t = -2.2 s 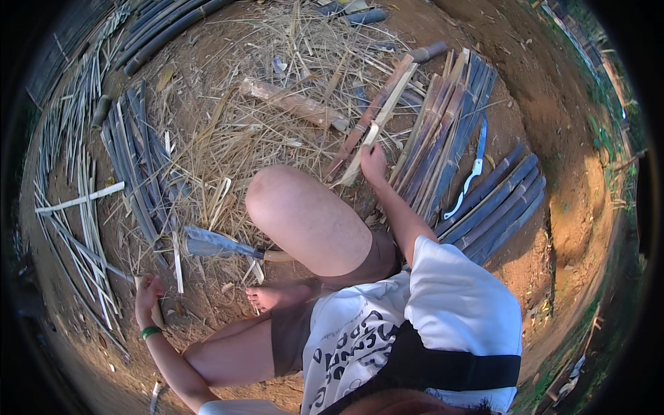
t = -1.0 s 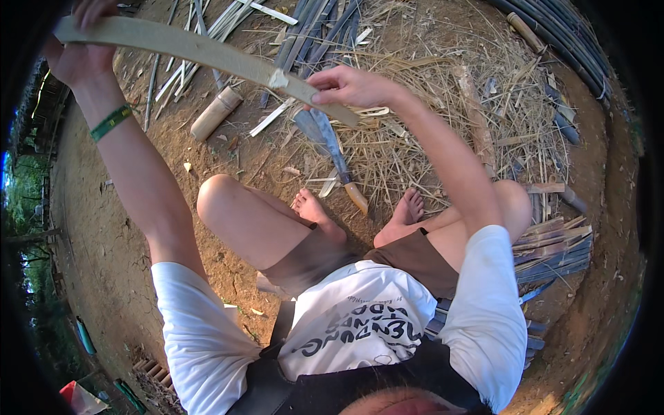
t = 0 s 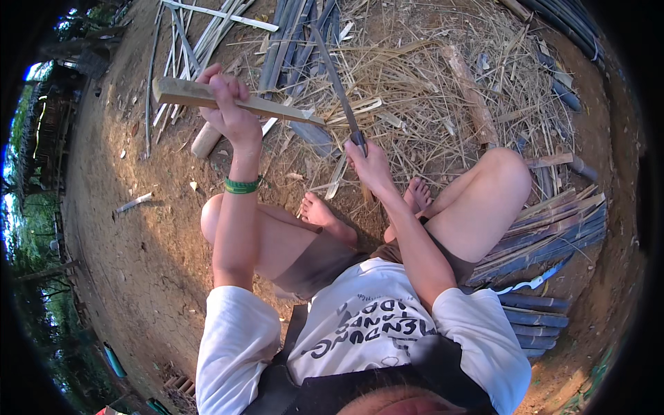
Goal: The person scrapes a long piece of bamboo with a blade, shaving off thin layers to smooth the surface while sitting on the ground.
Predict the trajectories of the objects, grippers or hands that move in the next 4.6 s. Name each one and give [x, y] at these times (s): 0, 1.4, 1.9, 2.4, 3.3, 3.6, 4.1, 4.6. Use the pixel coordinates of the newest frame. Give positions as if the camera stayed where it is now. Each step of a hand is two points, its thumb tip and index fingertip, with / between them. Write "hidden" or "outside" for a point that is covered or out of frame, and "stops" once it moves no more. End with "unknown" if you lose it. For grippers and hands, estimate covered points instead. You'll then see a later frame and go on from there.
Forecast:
long split bamboo slat: [254, 105] [272, 149] [269, 151] [271, 148] [258, 139] [247, 131] [258, 114] [263, 112]
machete with wooden handle: [342, 99] [269, 144] [243, 187] [321, 152] [319, 141] [319, 147] [336, 149] [345, 156]
left hand: [215, 80]/[214, 67] [193, 236]/[218, 213] [184, 224]/[206, 211] [182, 218]/[203, 210] [148, 176]/[172, 181] [105, 155]/[130, 163] [143, 102]/[166, 114] [142, 99]/[163, 111]
right hand: [347, 144]/[350, 153] [313, 203]/[320, 205] [312, 202]/[321, 203] [333, 182]/[339, 193] [339, 172]/[350, 185] [337, 180]/[345, 193] [341, 177]/[349, 189] [351, 180]/[361, 201]

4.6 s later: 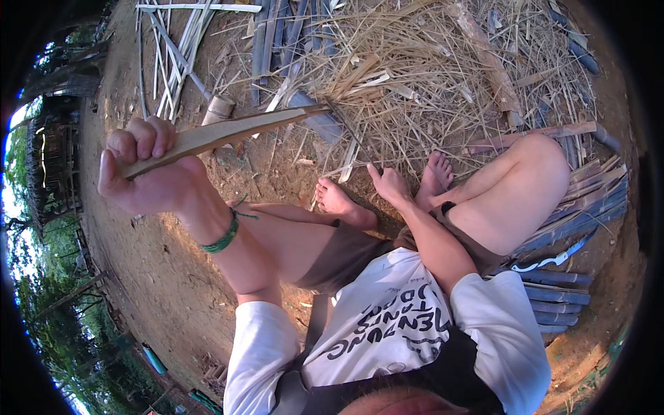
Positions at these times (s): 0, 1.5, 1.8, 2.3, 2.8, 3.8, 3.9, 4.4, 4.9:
long split bamboo slat: [241, 128] [248, 140] [249, 136] [237, 138] [245, 133] [239, 132] [238, 126] [230, 122] [244, 142]
machete with wooden handle: [355, 138] [342, 140] [354, 139] [343, 138] [346, 145] [346, 146] [344, 141] [324, 100] [229, 140]
left hand: [102, 160]/[129, 161] [124, 198]/[152, 186] [121, 190]/[148, 180] [104, 167]/[132, 168] [103, 166]/[133, 167] [93, 162]/[132, 151] [86, 179]/[131, 148] [101, 166]/[130, 137] [121, 198]/[155, 175]
right hand: [364, 163]/[377, 183] [352, 162]/[361, 177] [363, 159]/[374, 178] [355, 160]/[365, 178] [345, 166]/[352, 185] [359, 164]/[368, 184] [350, 160]/[357, 183] [341, 148]/[333, 165] [287, 196]/[299, 215]

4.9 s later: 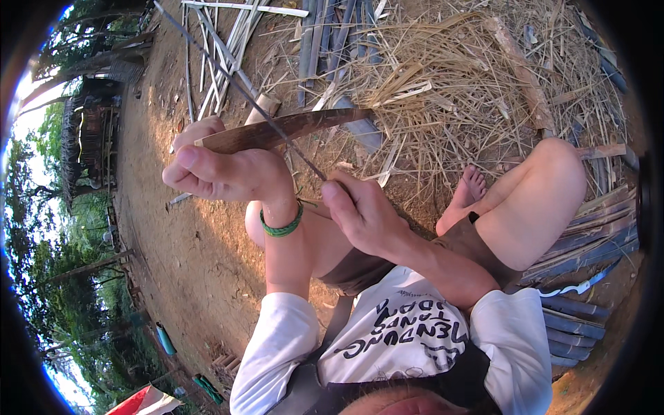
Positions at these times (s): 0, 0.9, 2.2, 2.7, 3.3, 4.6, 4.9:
long split bamboo slat: [290, 127] [306, 130] [307, 121] [308, 124] [303, 123] [291, 128] [290, 125]
machete with wooden handle: [275, 127] [256, 154] [371, 136] [366, 144] [362, 145] [362, 154] [372, 158]
left hand: [171, 160]/[204, 147] [185, 170]/[209, 162] [166, 153]/[194, 148] [167, 170]/[191, 155] [163, 172]/[195, 151] [156, 164]/[185, 147] [162, 159]/[194, 146]
right hand: [324, 183]/[334, 204] [334, 192]/[343, 203] [381, 154]/[384, 177] [366, 163]/[368, 183] [368, 166]/[367, 186] [366, 175]/[367, 192] [374, 171]/[376, 190]

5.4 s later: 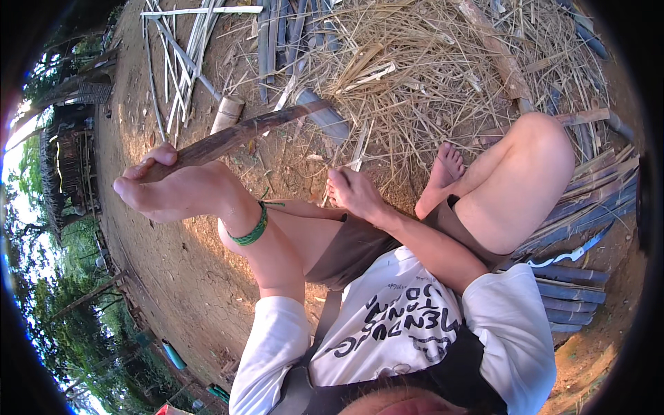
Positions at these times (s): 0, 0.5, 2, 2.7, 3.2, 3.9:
long split bamboo slat: [244, 132] [231, 137] [237, 152] [246, 146] [239, 145] [236, 145]
machete with wooden handle: [324, 150] [259, 131] [291, 125] [330, 137] [335, 132] [316, 137]
left hand: [112, 190]/[147, 170] [121, 231]/[150, 172] [133, 249]/[156, 212] [128, 225]/[154, 205] [127, 209]/[151, 206] [122, 205]/[144, 199]
right hand: [336, 169]/[340, 187] [298, 179]/[311, 194] [326, 162]/[334, 175] [346, 155]/[354, 168] [351, 152]/[361, 169] [342, 161]/[350, 171]

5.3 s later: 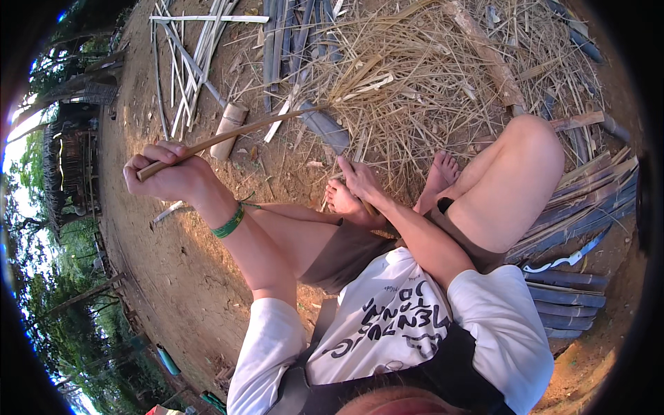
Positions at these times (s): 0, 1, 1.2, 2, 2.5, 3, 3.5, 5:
long split bamboo slat: [233, 133] [228, 132] [230, 132] [290, 88] outside outside outside [338, 58]
machete with wooden handle: [329, 138] [347, 145] [358, 141] [436, 48] outside outside outside [339, 65]
left hand: [124, 171]/[151, 168] [121, 174]/[137, 169] [121, 169]/[136, 169] [154, 191]/[160, 181] [277, 35]/[249, 3] outside [313, 86]/[324, 54] [353, 148]/[358, 156]
right hand: [341, 158]/[347, 177] [356, 161]/[367, 177] [363, 156]/[376, 172] [383, 45]/[393, 50] [361, 5]/[393, 1] [362, 19]/[391, 8] outside [424, 40]/[432, 34]

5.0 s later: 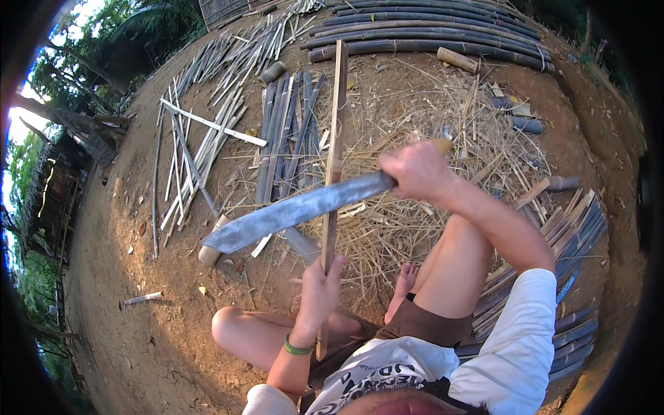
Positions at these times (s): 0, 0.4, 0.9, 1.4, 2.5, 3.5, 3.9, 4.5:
long split bamboo slat: [332, 192] [338, 201] [327, 211] [341, 218] [322, 213] [297, 232] [315, 220] [328, 212]
machete with wooden handle: [332, 197] [339, 175] [373, 85] [373, 94] [325, 192] [340, 97] [319, 220] [340, 111]
left hand: [340, 258]/[343, 265] [344, 266]/[347, 273] [336, 277]/[348, 286] [348, 283]/[355, 293] [315, 274]/[344, 283] [280, 247]/[312, 236] [315, 255]/[319, 224] [329, 280]/[328, 241]
right hand: [390, 176]/[395, 171] [402, 155]/[403, 151] [422, 120]/[431, 122] [425, 122]/[429, 117] [397, 179]/[397, 172] [389, 138]/[411, 149] [378, 208]/[384, 201] [398, 127]/[407, 123]

